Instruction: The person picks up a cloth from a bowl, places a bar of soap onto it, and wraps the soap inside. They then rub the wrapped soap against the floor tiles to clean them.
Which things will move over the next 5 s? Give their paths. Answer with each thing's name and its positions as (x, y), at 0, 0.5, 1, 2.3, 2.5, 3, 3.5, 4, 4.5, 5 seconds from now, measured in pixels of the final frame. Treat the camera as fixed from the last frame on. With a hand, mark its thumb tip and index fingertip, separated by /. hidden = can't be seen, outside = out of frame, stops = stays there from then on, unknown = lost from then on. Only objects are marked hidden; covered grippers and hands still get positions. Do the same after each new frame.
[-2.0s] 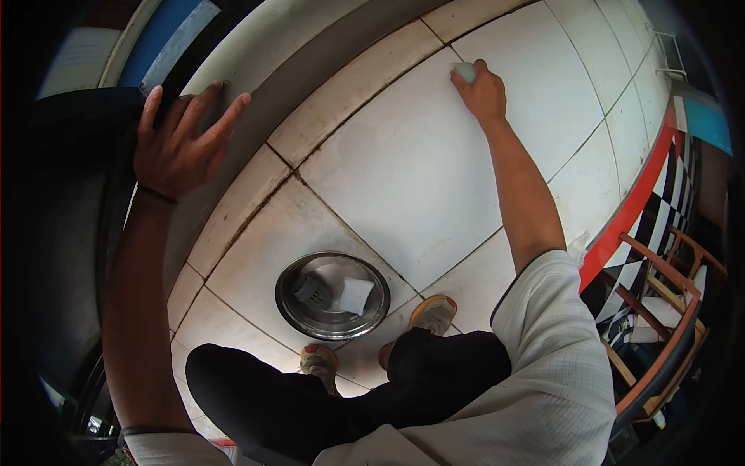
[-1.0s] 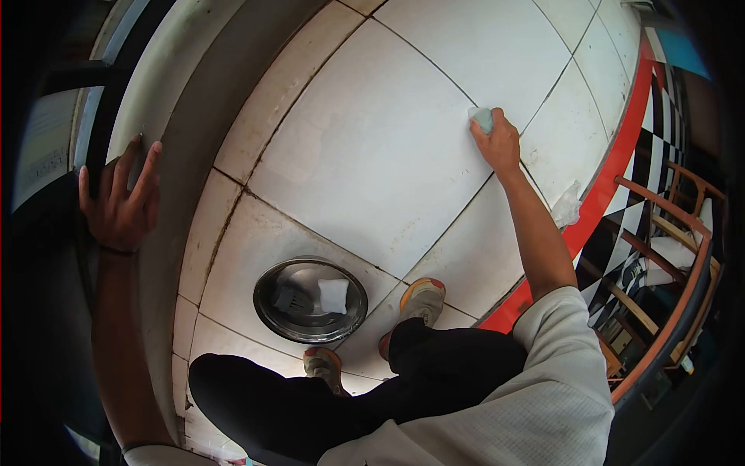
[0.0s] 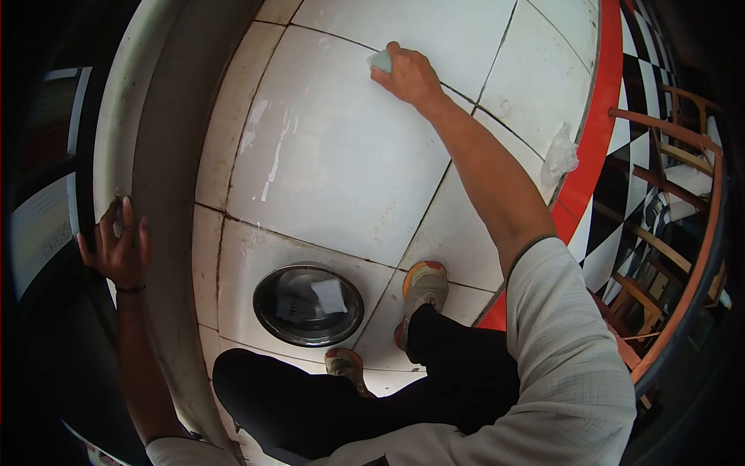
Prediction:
soap bar wrapped in pale green cloth: (381, 62) (444, 89) (334, 46) (418, 203) (449, 149) (427, 203) (423, 205) (434, 133) (417, 209) (458, 117)
right hand: (374, 70)/(393, 58) (437, 96)/(455, 87) (328, 56)/(345, 40) (412, 213)/(425, 198) (440, 155)/(460, 147) (423, 210)/(434, 198) (417, 213)/(432, 201) (428, 140)/(446, 134) (409, 214)/(429, 216) (450, 119)/(469, 124)

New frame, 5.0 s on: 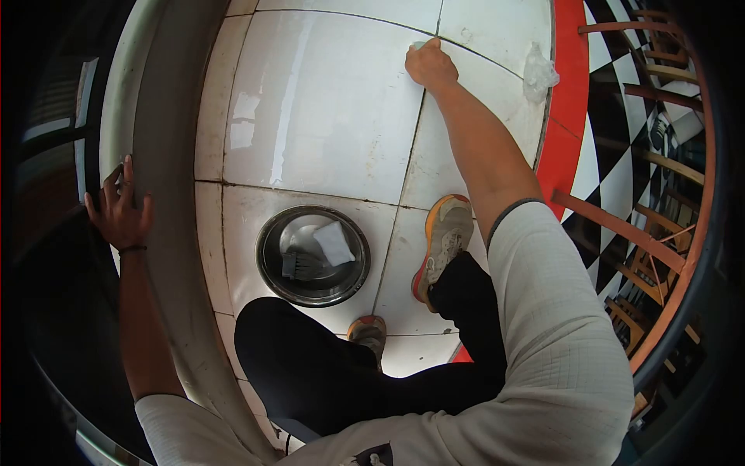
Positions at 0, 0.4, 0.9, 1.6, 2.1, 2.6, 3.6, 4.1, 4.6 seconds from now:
soap bar wrapped in pale green cloth: (419, 48) (396, 137) (417, 34) (410, 83) (410, 72) (388, 101) (388, 124) (355, 40) (371, 114)
left hand: (139, 193)/(129, 155) (141, 195)/(130, 155) (138, 191)/(128, 153) (141, 191)/(130, 156) (139, 190)/(130, 155) (143, 179)/(130, 156) (144, 178)/(129, 156) (144, 177)/(130, 155) (140, 185)/(128, 155)
right hand: (411, 49)/(433, 53) (388, 142)/(409, 145) (410, 31)/(431, 37) (402, 85)/(424, 92) (402, 75)/(424, 79) (381, 105)/(403, 109) (381, 132)/(402, 131) (351, 45)/(373, 43) (367, 123)/(389, 117)

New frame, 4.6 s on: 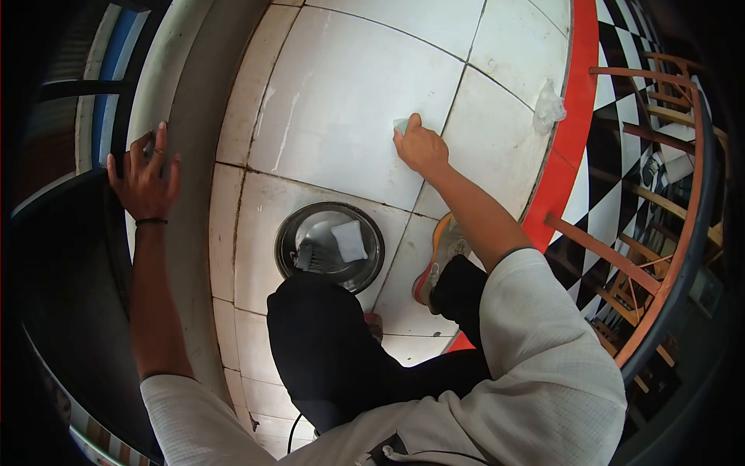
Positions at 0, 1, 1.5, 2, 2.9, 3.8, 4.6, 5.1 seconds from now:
soap bar wrapped in pale green cloth: (402, 126) (371, 29) (418, 126) (432, 44) (438, 55) (439, 57) (432, 113) (443, 58)
right hand: (397, 133)/(417, 131) (368, 33)/(388, 33) (413, 129)/(432, 131) (426, 44)/(443, 52) (433, 56)/(450, 62) (433, 58)/(451, 65) (427, 115)/(445, 122) (437, 61)/(454, 69)

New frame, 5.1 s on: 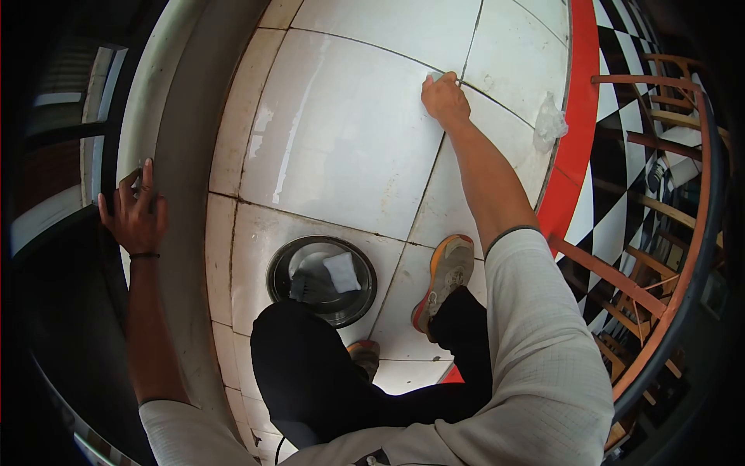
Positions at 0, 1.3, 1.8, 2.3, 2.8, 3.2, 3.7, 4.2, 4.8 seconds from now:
soap bar wrapped in pale green cloth: (435, 78) (435, 78) (428, 121) (418, 140) (417, 71) (415, 82) (412, 138) (403, 65) (374, 44)
right hand: (429, 81)/(448, 88) (424, 80)/(445, 91) (418, 119)/(440, 128) (410, 135)/(432, 142) (408, 75)/(431, 83) (406, 84)/(429, 91) (402, 136)/(426, 143) (393, 71)/(417, 80) (365, 52)/(390, 58)

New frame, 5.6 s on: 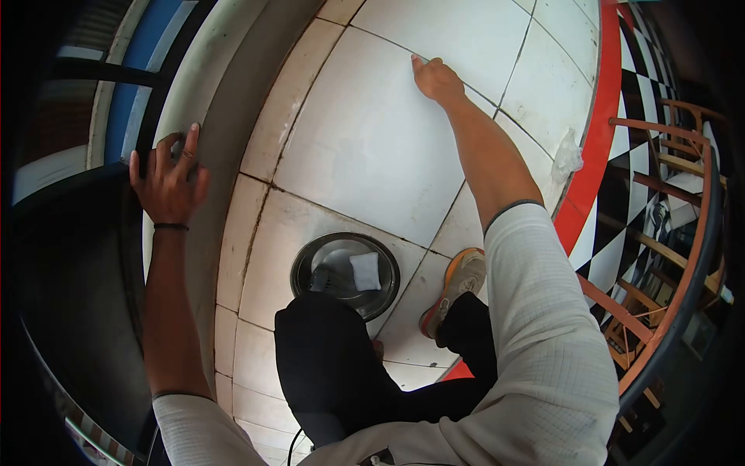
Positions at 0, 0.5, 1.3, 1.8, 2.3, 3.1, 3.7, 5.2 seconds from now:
soap bar wrapped in pale green cloth: (424, 62) (499, 136) (473, 114) (479, 104) (468, 115) (445, 146) (421, 212) (432, 170)
left hand: (192, 164)/(197, 123) (189, 168)/(195, 123) (184, 166)/(188, 126) (189, 170)/(192, 127) (195, 172)/(191, 129) (195, 168)/(188, 131) (197, 167)/(191, 134) (207, 165)/(196, 139)
right hand: (417, 56)/(434, 73) (497, 101)/(498, 139) (469, 115)/(486, 113) (465, 118)/(484, 116) (461, 121)/(479, 117) (438, 156)/(457, 145) (422, 213)/(436, 200) (420, 182)/(439, 175)

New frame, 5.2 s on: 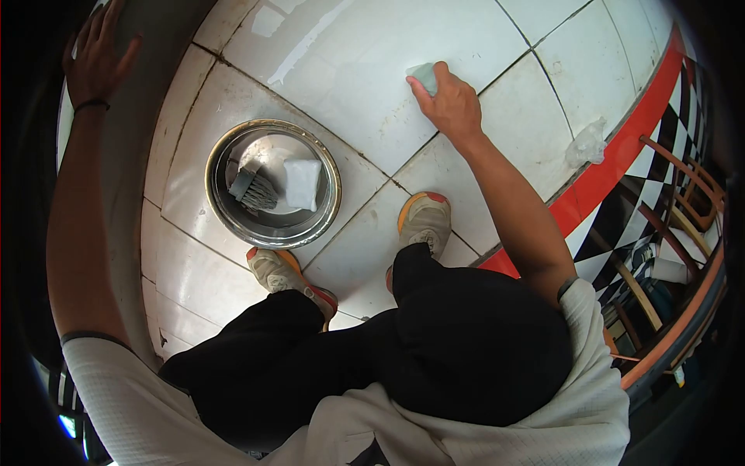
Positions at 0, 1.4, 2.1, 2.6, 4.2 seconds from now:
soap bar wrapped in pale green cloth: (425, 78) (404, 122) (394, 120) (394, 120) hidden
right hand: (405, 88)/(432, 87) (394, 128)/(414, 122) (387, 128)/(408, 121) (388, 126)/(408, 119) unknown

